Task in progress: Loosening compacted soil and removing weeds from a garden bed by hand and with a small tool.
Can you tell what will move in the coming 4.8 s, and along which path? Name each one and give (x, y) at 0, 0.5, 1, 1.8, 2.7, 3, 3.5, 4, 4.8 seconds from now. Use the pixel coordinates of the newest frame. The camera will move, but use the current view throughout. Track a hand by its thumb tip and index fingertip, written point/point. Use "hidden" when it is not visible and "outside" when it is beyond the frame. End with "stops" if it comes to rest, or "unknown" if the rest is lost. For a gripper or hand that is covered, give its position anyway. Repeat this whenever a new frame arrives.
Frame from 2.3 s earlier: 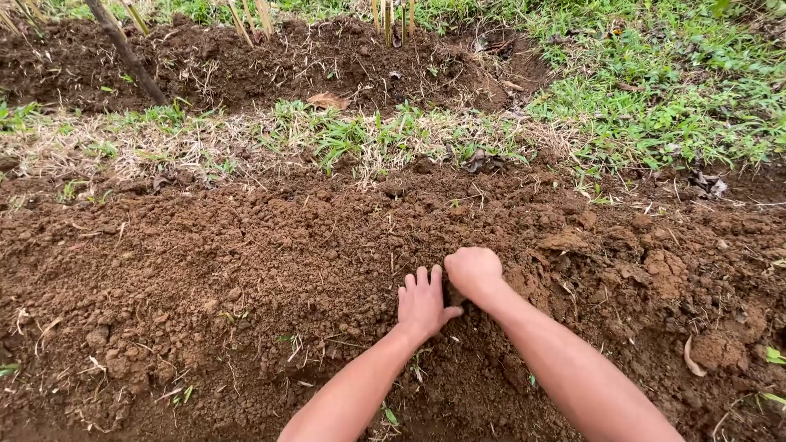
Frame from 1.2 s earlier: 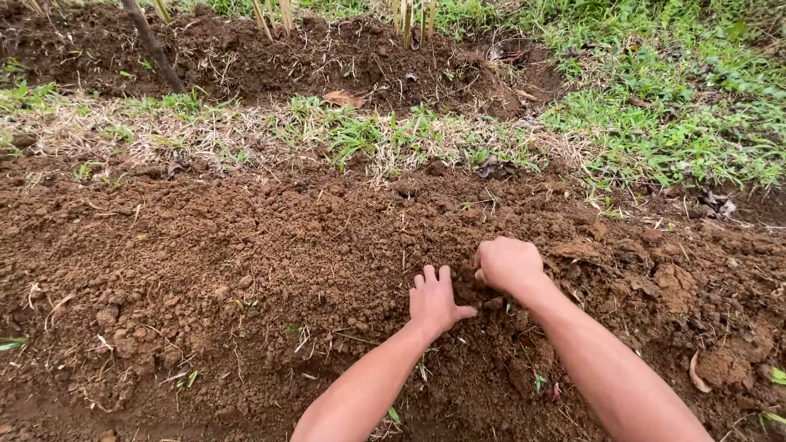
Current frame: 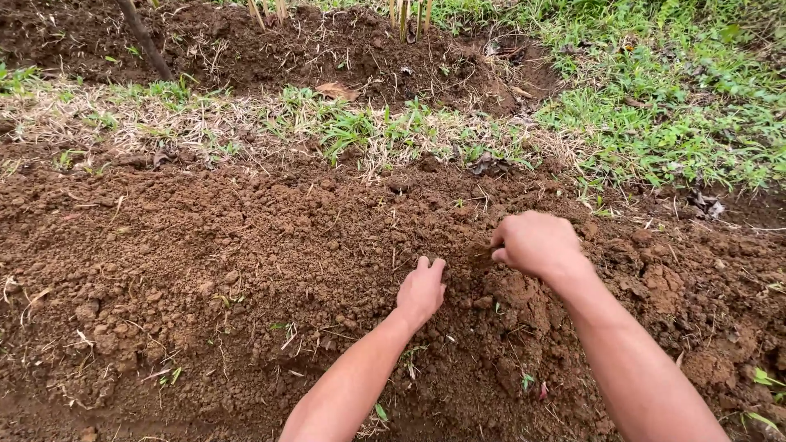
small scraper with dark handle: (489, 254) (487, 264) hidden hidden (501, 235) (482, 234) (494, 247) (524, 257) (498, 251)
uprooted weed tuft: hidden hidden hidden hidden (417, 220) (393, 166) (295, 319) (299, 339) (299, 339)
left hand: (444, 288)/(440, 270) (443, 246)/(405, 212) (436, 302)/(432, 266) (398, 245)/(397, 236) (415, 229)/(414, 232) (394, 189)/(392, 186) (285, 303)/(287, 307) outside (477, 263)/(492, 251)
right hand: (494, 260)/(499, 254) (491, 274)/(496, 268) (459, 241)/(459, 241) (438, 241)/(442, 241) (496, 248)/(493, 239) (484, 247)/(480, 237) (499, 257)/(497, 251) (540, 270)/(543, 270) (502, 262)/(515, 249)

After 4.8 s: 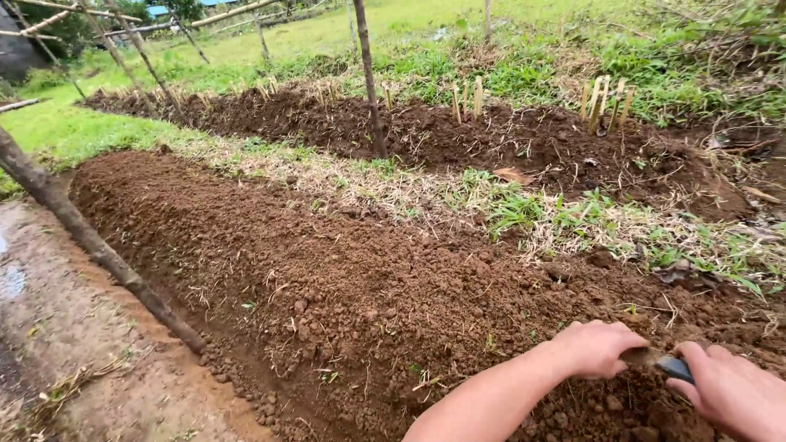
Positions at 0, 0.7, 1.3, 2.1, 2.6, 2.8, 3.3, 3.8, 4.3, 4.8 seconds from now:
small scraper with dark handle: (658, 362) (683, 362) (683, 360) (680, 370) (669, 367) (667, 368) (668, 369) (672, 367) (668, 371) (696, 362)
left hand: (622, 364)/(647, 358) (629, 364)/(654, 335) (626, 352)/(648, 330) (623, 346)/(649, 330) (620, 343)/(639, 327) (621, 346)/(636, 327) (619, 352)/(637, 333) (619, 352)/(632, 337) (617, 361)/(626, 349) (586, 359)/(589, 355)
right hand: (666, 381)/(689, 371) (692, 388)/(707, 364) (681, 377)/(700, 352) (678, 388)/(696, 359) (669, 388)/(685, 358) (666, 389)/(683, 358) (668, 390)/(687, 360) (668, 385)/(689, 358) (668, 389)/(690, 361) (705, 385)/(726, 366)

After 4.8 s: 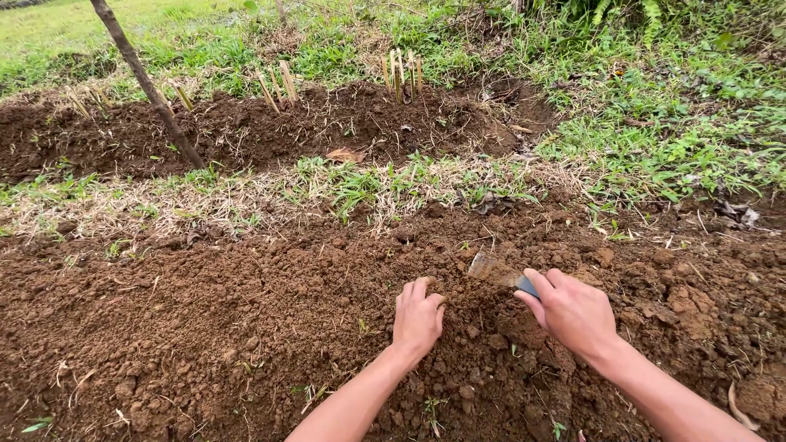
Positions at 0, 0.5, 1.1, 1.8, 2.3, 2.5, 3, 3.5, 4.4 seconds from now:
small scraper with dark handle: (512, 280) (502, 299) (522, 303) (525, 313) (566, 290) (526, 310) (541, 304) (530, 293) (515, 278)
left hand: (442, 311)/(443, 306) (482, 305)/(490, 284) (500, 315)/(499, 300) (502, 335)/(506, 313) (490, 326)/(487, 325) (480, 317)/(480, 295) (483, 322)/(484, 305) (485, 346)/(487, 314) (467, 317)/(464, 303)
right hand: (521, 296)/(530, 275) (507, 311)/(512, 290) (528, 312)/(533, 296) (530, 321)/(536, 313) (580, 296)/(585, 294) (522, 319)/(533, 313) (554, 307)/(558, 305) (508, 303)/(514, 298) (526, 288)/(529, 286)

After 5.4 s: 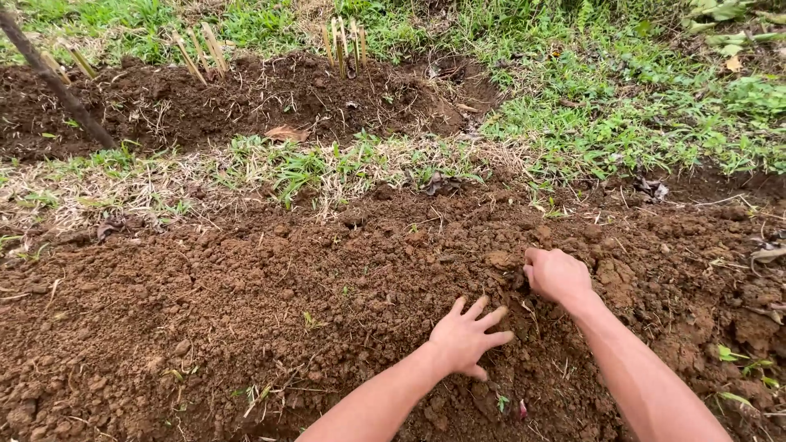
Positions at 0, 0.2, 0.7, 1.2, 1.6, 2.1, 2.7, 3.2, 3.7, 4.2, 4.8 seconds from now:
small scraper with dark handle: (526, 244) (544, 240) (542, 252) (539, 265) (530, 269) (519, 274) (501, 277) (487, 279) (487, 276) (488, 272) (440, 292)
left hand: (488, 385)/(517, 333) (479, 355)/(505, 329) (480, 345)/(494, 334) (457, 349)/(473, 328) (442, 318)/(443, 299) (466, 327)/(464, 302) (428, 288)/(418, 258) (406, 293)/(402, 273) (405, 290)/(402, 277) (433, 317)/(429, 293) (415, 330)/(408, 292)
right hand: (525, 266)/(528, 265) (554, 243)/(560, 246) (507, 262)/(509, 272) (554, 270)/(551, 271) (495, 285)/(498, 287) (530, 283)/(527, 282) (466, 295)/(468, 295) (502, 287)/(498, 284) (452, 297)/(460, 303) (494, 277)/(491, 274) (440, 296)/(443, 298)

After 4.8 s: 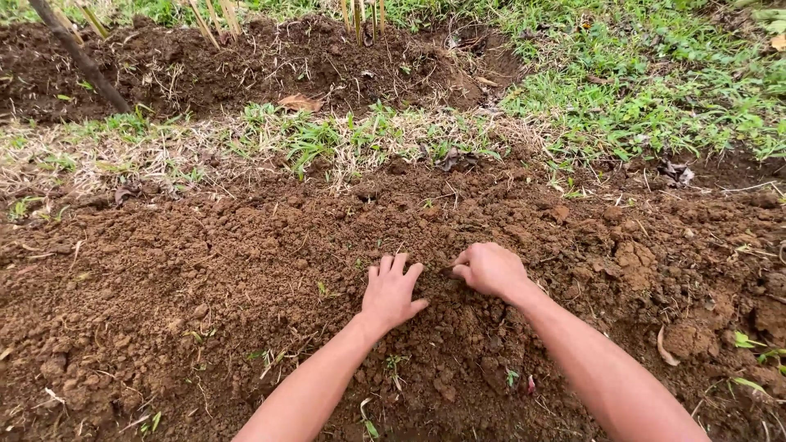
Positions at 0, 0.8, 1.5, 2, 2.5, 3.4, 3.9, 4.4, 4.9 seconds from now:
small scraper with dark handle: (452, 270) (492, 264) (449, 275) (469, 294) hidden hidden (451, 187) (439, 241) (496, 218)
brown soil clod: hidden hidden hidden (406, 254) (418, 223) hidden hidden hidden hidden
left hand: (425, 305)/(420, 268) (416, 244)/(411, 233) (427, 289)/(425, 276) (415, 259)/(406, 249) (420, 246)/(415, 214) (372, 257)/(354, 253) (383, 264)/(372, 254) (408, 300)/(398, 248) (407, 299)/(401, 249)
right hand: (451, 273)/(454, 276) (500, 270)/(494, 262) (454, 280)/(453, 280) (482, 298)/(482, 297) (455, 304)/(456, 302) (418, 294)/(416, 290) (453, 198)/(453, 189) (436, 254)/(445, 251) (500, 227)/(507, 221)

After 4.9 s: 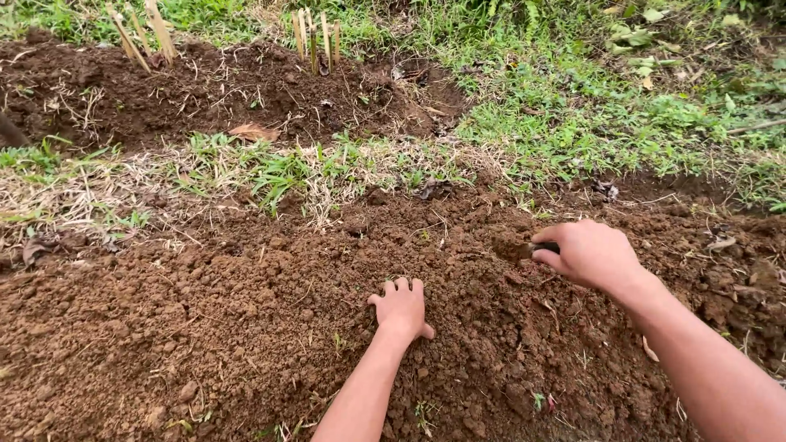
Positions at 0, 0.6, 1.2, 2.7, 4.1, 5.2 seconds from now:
small scraper with dark handle: (528, 249) (550, 261) (572, 273) hidden (575, 321) (613, 305)
left hand: (432, 334)/(415, 283) (422, 321)/(411, 294) (410, 308)/(408, 289) (529, 354)/(516, 337) (527, 320)/(508, 298) (515, 342)/(493, 330)
right hand: (537, 258)/(537, 251) (486, 283)/(481, 281) (583, 281)/(576, 278) (535, 337)/(530, 345) (590, 334)/(576, 331) (630, 315)/(603, 306)

